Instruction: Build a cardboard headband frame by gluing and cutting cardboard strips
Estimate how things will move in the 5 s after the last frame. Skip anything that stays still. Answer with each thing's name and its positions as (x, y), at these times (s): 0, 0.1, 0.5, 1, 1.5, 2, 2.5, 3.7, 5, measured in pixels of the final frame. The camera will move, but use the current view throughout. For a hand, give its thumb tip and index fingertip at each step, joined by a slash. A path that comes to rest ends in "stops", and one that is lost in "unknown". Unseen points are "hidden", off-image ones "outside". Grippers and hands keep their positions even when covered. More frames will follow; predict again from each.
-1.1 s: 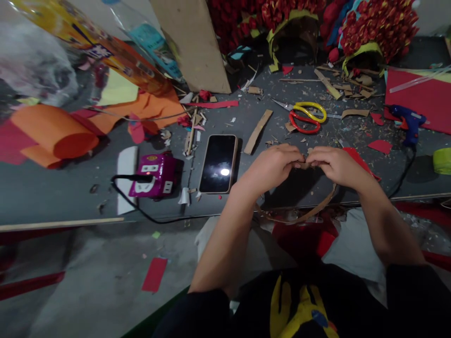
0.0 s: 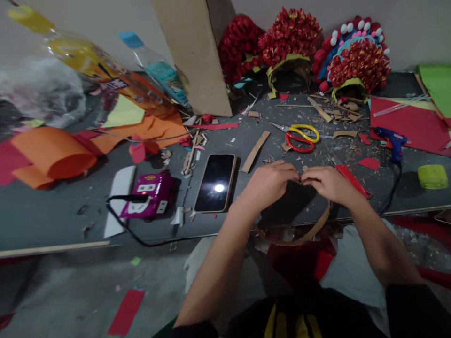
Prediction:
brown cardboard headband ring: (292, 212) (293, 212) (293, 208) (292, 213) (292, 213) (292, 215) (296, 210) (303, 219) (293, 185)
left hand: (281, 177)/(298, 182) (282, 178)/(300, 183) (284, 175)/(294, 175) (283, 177)/(297, 182) (284, 181)/(302, 185) (289, 178)/(299, 177) (284, 177)/(299, 179) (291, 178)/(296, 180) (252, 153)/(254, 152)
right hand: (307, 181)/(298, 187) (308, 181)/(298, 187) (310, 174)/(305, 174) (308, 181)/(300, 187) (309, 177)/(302, 181) (310, 173)/(304, 175) (309, 178)/(302, 183) (308, 173)/(300, 175) (318, 172)/(308, 161)

